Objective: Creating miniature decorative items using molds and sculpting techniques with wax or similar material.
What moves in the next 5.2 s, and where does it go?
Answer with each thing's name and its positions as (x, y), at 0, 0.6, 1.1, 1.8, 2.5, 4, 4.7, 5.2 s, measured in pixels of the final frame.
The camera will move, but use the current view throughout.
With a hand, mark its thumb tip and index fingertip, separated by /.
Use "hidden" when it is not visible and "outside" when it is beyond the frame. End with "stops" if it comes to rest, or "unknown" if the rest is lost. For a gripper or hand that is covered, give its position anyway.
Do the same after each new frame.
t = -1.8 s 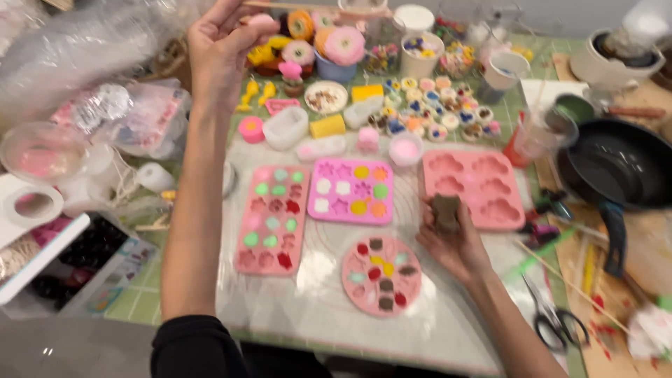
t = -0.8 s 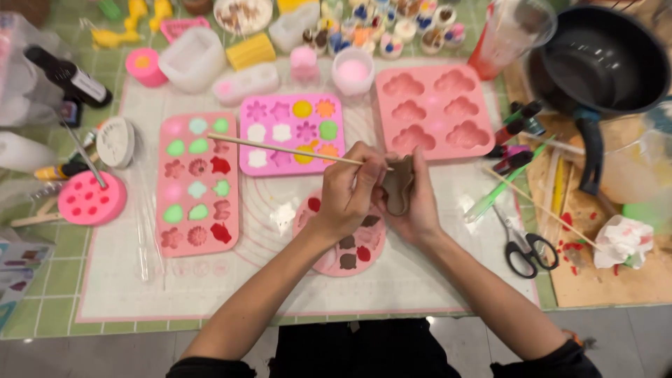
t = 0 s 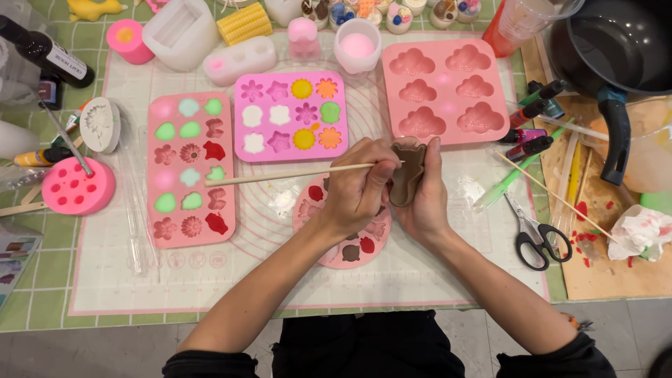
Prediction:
brown wax bear figure: (406, 172) (407, 174) (404, 179) (471, 157) (451, 162) (443, 186) (433, 207) (433, 196)
wooden skewer: (304, 172) (317, 184) (321, 200) (345, 158) (335, 156) (334, 156) (347, 144) (342, 144)
left hand: (393, 162)/(395, 165) (402, 166)/(396, 168) (407, 175)/(395, 180) (388, 152)/(371, 153) (389, 160)/(383, 153) (388, 170)/(376, 169) (390, 173)/(383, 173) (385, 167)/(381, 168)
right hand: (442, 142)/(397, 146) (440, 142)/(396, 146) (436, 147)/(393, 155) (471, 149)/(484, 125) (450, 181)/(444, 134) (412, 203)/(430, 147) (387, 234)/(428, 178) (394, 227)/(435, 177)

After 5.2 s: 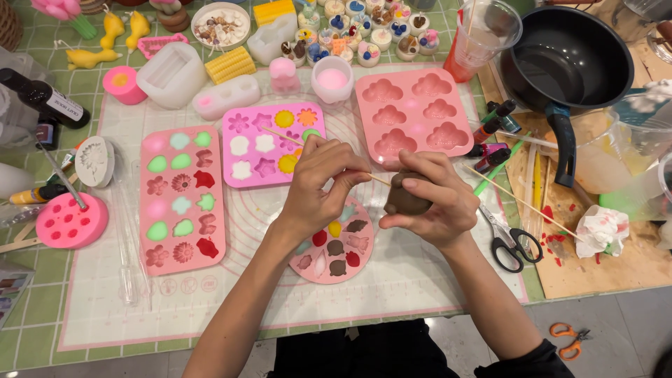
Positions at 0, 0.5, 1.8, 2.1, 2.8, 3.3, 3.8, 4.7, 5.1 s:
brown wax bear figure: (408, 194) (408, 186) (404, 163) (419, 164) (409, 159) (404, 150) (398, 147) (434, 118) (424, 126)
wooden skewer: (328, 158) (327, 155) hidden (386, 180) (377, 169) (372, 165) (305, 182) (311, 182) (317, 181)
left hand: (366, 175)/(362, 176) (364, 171)/(362, 172) (369, 168)/(373, 177) (376, 174)/(372, 183) (367, 166)/(361, 178) (359, 163)/(356, 175) (372, 165)/(359, 174) (360, 161)/(354, 162) (366, 160)/(359, 164)
right hand: (378, 226)/(408, 178) (385, 222)/(432, 185) (406, 223)/(429, 144) (424, 205)/(444, 137) (439, 157)/(419, 138) (395, 172)/(405, 132) (387, 157)/(391, 131) (424, 137)/(454, 91) (422, 138)/(419, 112)

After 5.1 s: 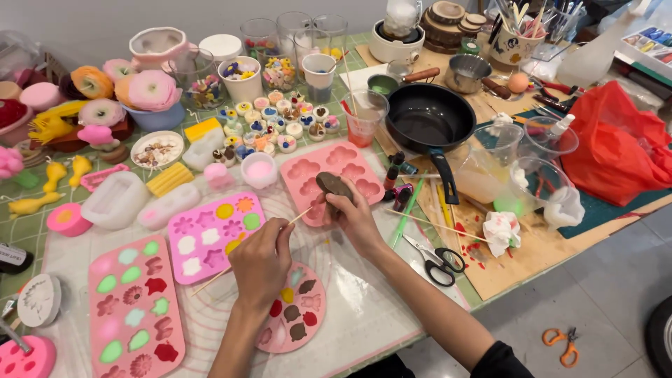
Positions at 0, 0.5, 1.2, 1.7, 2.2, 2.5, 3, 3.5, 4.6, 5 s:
brown wax bear figure: (334, 188) (326, 199) (322, 197) (324, 200) (341, 154) (415, 30) (407, 61) (396, 72) stops
wooden skewer: (250, 252) (253, 252) (253, 250) (253, 252) (253, 252) (257, 254) (253, 263) hidden outside outside
left hand: (288, 224)/(283, 229) (291, 226)/(286, 231) (293, 228)/(289, 231) (293, 229)/(287, 233) (289, 228)/(285, 232) (292, 226)/(288, 226) (287, 226)/(281, 225) (282, 221)/(277, 222) outside/(49, 373) (44, 370)/outside
right hand: (331, 197)/(326, 178) (335, 194)/(322, 192) (334, 190)/(322, 195) (333, 191)/(320, 193) (337, 169)/(344, 139) (407, 46)/(423, 25) (400, 71)/(413, 57) (393, 28)/(398, 26) (343, 297)/(337, 282) (343, 303)/(337, 290)

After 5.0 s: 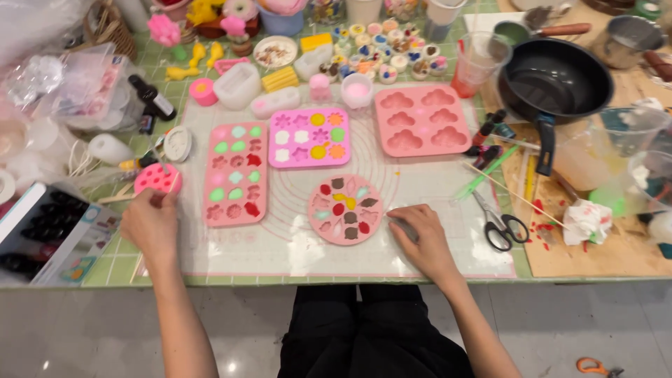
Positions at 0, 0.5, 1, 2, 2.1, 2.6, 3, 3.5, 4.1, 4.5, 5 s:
wooden skewer: (153, 231) (158, 232) (168, 221) (167, 209) stops
round pink multi-cavity mold: (344, 209) (344, 209) (344, 209) (347, 212) (351, 214) (362, 204) stops
left hand: (172, 196)/(162, 199) (175, 188)/(169, 189) (182, 173)/(163, 165) (325, 184)/(325, 172) (332, 183)/(333, 171) (314, 120)/(317, 113) (312, 130)/(313, 126) (312, 133)/(314, 127) (319, 138)/(318, 129) (329, 146)/(323, 129) (330, 147)/(324, 129)
right hand: (393, 227)/(392, 215) (391, 226)/(389, 214) (390, 223)/(387, 211) (371, 192)/(374, 186) (374, 194)/(373, 180) (364, 162)/(367, 140) (351, 146)/(345, 141) (337, 151)/(338, 154) (339, 152)/(341, 151) stops

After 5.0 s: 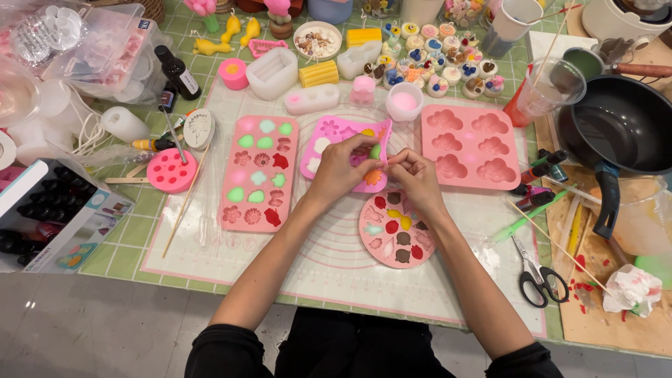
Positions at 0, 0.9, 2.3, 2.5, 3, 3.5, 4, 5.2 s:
left hand: (380, 163)/(376, 141) (380, 173)/(383, 161) (381, 175)/(386, 151) (384, 175)/(390, 151) (338, 145)/(330, 111) (321, 141)/(296, 118) (328, 143)/(302, 116) (384, 184)/(380, 173)
right hand: (390, 167)/(390, 167) (397, 167)/(397, 175) (395, 167)/(396, 158) (394, 167)/(395, 157) (396, 167)/(392, 148) (394, 167)/(393, 150) (392, 166)/(392, 159) (431, 226)/(440, 226)

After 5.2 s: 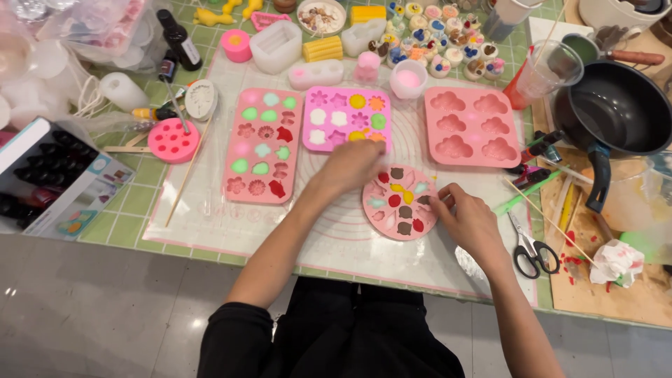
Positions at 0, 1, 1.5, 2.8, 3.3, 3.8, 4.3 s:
round pink multi-cavity mold: (400, 203) (373, 206) (361, 199) stops
small hot-pink cylindrical mold: (237, 45) (237, 45) (237, 45) (265, 13) (414, 134) (398, 149) (399, 150)
left hand: (388, 159)/(384, 149) (358, 174)/(368, 160) (344, 148)/(345, 138) (274, 25)/outside (408, 151)/(405, 111) (397, 146)/(395, 136) (392, 141)/(393, 138)
right hand: (433, 201)/(441, 202) (435, 185)/(447, 189) (462, 163)/(480, 141) (397, 155)/(393, 142) (426, 135)/(408, 133) (407, 150)/(401, 143) (413, 147)/(400, 146)

